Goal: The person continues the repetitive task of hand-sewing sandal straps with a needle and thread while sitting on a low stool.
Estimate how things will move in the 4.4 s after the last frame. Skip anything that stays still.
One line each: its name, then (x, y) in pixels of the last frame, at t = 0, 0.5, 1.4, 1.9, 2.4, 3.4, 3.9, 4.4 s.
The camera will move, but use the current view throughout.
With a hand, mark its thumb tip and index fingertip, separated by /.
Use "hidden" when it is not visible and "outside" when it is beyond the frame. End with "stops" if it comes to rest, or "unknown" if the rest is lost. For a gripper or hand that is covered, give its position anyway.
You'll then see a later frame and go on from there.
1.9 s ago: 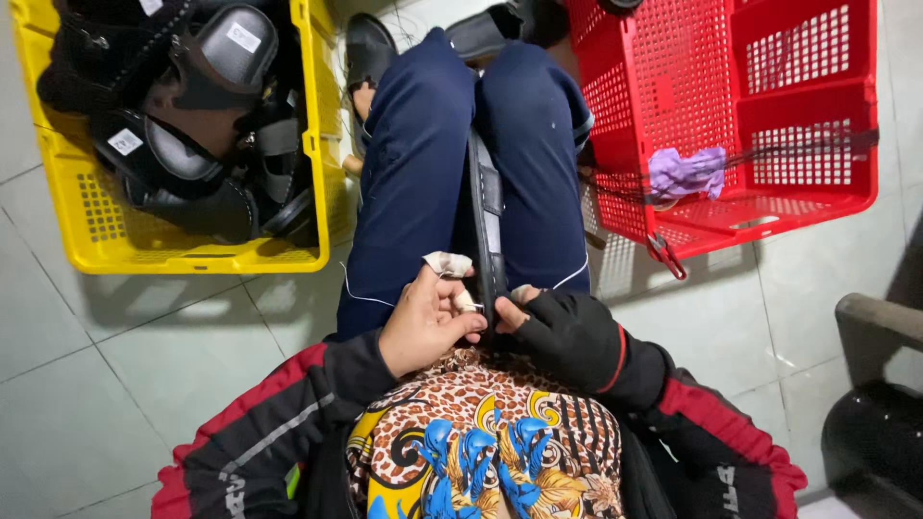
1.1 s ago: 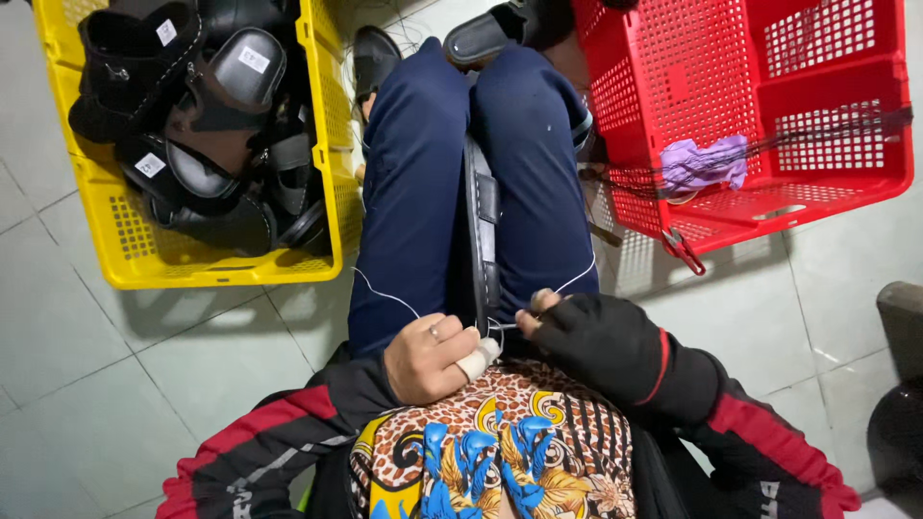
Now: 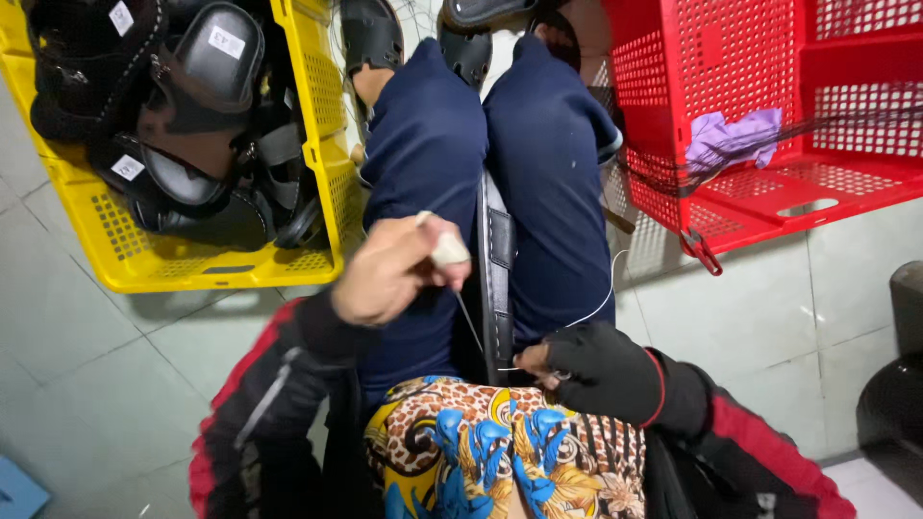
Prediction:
black sandal with grey insole: (495, 271) (490, 281) (502, 287) (488, 289) (492, 288) (495, 282) stops
white sewing thread: (477, 339) (503, 361) (494, 358) (525, 358) (507, 375) (499, 369) (475, 347) (481, 349)
left hand: (438, 236)/(453, 258) (491, 402)/(480, 333) (492, 375)/(485, 338) (504, 387)/(518, 365) (496, 418)/(480, 407) (433, 309)/(472, 325) (403, 264)/(376, 219) (491, 387)/(479, 329)
right hand: (538, 388)/(519, 366) (549, 407)/(521, 352) (529, 380)/(527, 359) (597, 402)/(552, 380) (642, 367)/(628, 342) (563, 421)/(539, 398) (551, 379)/(530, 344) (575, 372)/(516, 347)

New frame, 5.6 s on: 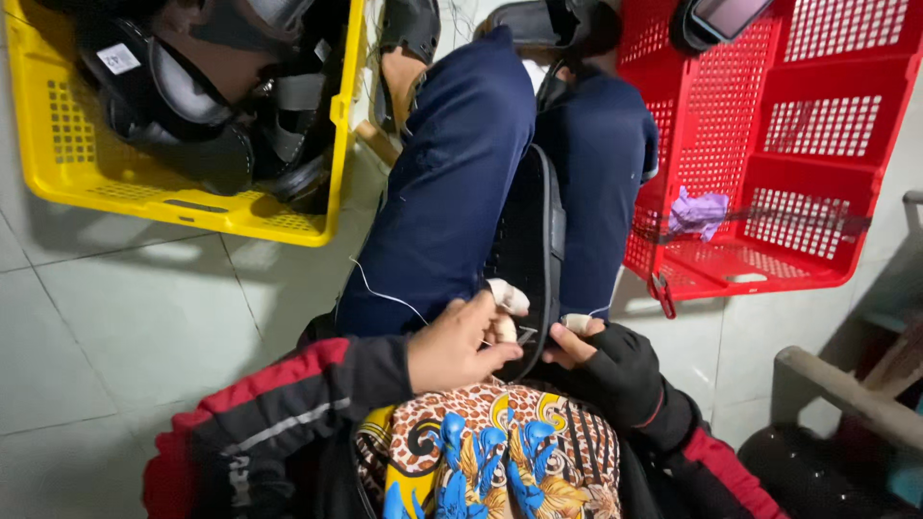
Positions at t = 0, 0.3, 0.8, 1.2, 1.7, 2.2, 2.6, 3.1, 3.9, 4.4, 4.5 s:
hooked sewing needle (awl): (528, 330) (537, 331) (553, 332) (548, 331) (533, 327) (516, 322) (516, 324) hidden hidden (519, 324) (520, 327)
left hand: (524, 356)/(522, 315) (531, 357)/(524, 324) (556, 367)/(548, 307) (550, 364)/(548, 303) (540, 375)/(541, 286) (497, 368)/(511, 356) (500, 357)/(501, 318) (557, 363)/(556, 311) (546, 361)/(541, 305) (492, 379)/(514, 359) (501, 342)/(506, 325)
right hand: (550, 363)/(555, 333) (590, 362)/(561, 334) (583, 371)/(565, 333) (585, 374)/(556, 333) (551, 359)/(538, 315) (548, 359)/(539, 333) (550, 370)/(545, 332) (604, 372)/(584, 349) (545, 367)/(529, 323) (545, 353)/(546, 330) (552, 358)/(538, 324)

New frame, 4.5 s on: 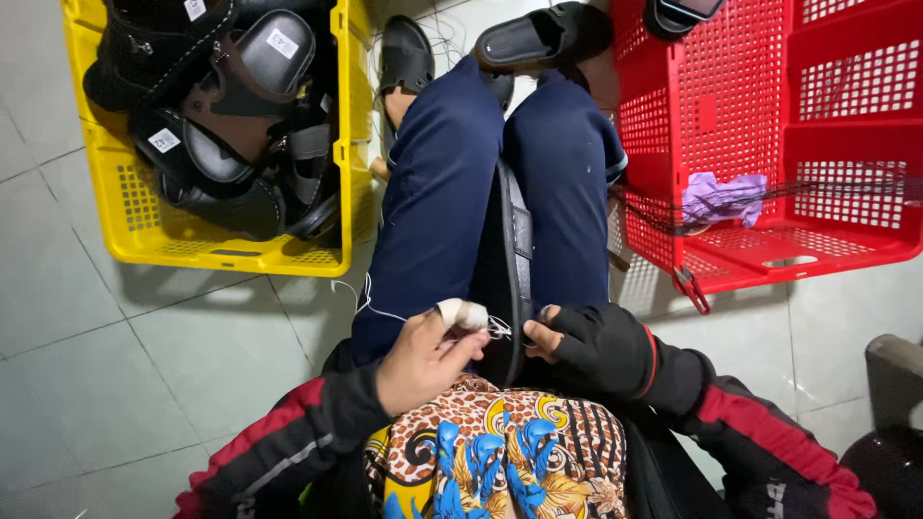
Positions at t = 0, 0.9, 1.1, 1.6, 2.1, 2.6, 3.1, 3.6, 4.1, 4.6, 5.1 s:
white sewing thread: (498, 327) (525, 333) (504, 331) (504, 328) (498, 324) (507, 326) (509, 333) stops
hooked sewing needle (awl): (506, 332) hidden hidden (534, 337) (525, 334) (516, 331) (516, 333) (532, 337) (546, 341) hidden hidden
left hand: (484, 347)/(488, 330) (548, 362)/(541, 311) (538, 368)/(530, 304) (532, 376)/(528, 304) (529, 371)/(525, 293) (482, 359)/(464, 346) (502, 360)/(498, 317) (526, 362)/(522, 312) (542, 377)/(543, 308) (529, 383)/(519, 300) (540, 374)/(535, 306)
right hand: (542, 360)/(522, 327) (603, 363)/(559, 336) (586, 377)/(549, 340) (581, 380)/(547, 337) (535, 362)/(529, 335) (545, 360)/(543, 337) (548, 363)/(541, 332) (584, 376)/(550, 337) (572, 383)/(558, 332) (569, 350)/(552, 337) (562, 360)/(539, 336)

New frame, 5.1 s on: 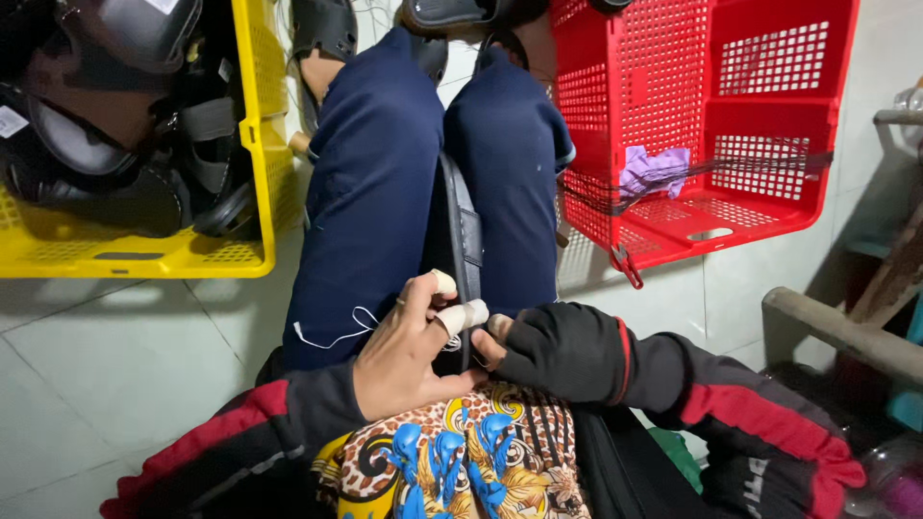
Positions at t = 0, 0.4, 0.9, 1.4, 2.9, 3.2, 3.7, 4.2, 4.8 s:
black sandal with grey insole: (459, 257) (451, 254) (442, 276) (442, 269) (461, 264) (462, 262) (465, 260) (462, 268) (453, 273)
white sewing thread: (451, 343) (470, 345) (416, 342) (420, 325) (447, 342) (446, 341) (435, 353) (453, 348) (477, 356)
hooked sewing needle (awl): hidden hidden (498, 376) (491, 360) (471, 340) (475, 340) (465, 331) (463, 339) hidden
left hand: (484, 381)/(476, 312) (469, 376)/(464, 303) (385, 367)/(341, 396) (297, 329)/(287, 304) (461, 379)/(450, 318) (464, 381)/(455, 315) (430, 376)/(399, 373) (450, 369)/(446, 327) (459, 377)/(469, 324)
right hand: (506, 362)/(482, 343) (606, 342)/(590, 290) (498, 383)/(476, 356) (492, 380)/(479, 355) (520, 370)/(486, 337) (525, 373)/(486, 339) (500, 367)/(497, 341) (495, 365)/(490, 339) (589, 365)/(531, 341)

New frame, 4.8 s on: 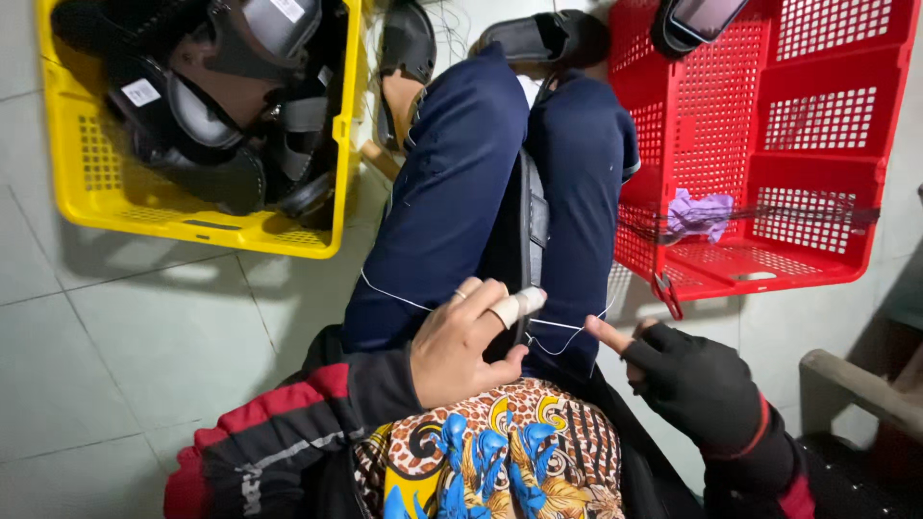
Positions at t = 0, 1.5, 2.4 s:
white sewing thread: (537, 337) (529, 324) (515, 314)
left hand: (522, 350)/(541, 298) (497, 326)/(478, 347) (430, 261)/(433, 263)
right hand: (640, 366)/(588, 333) (575, 380)/(553, 357) (589, 332)/(591, 306)

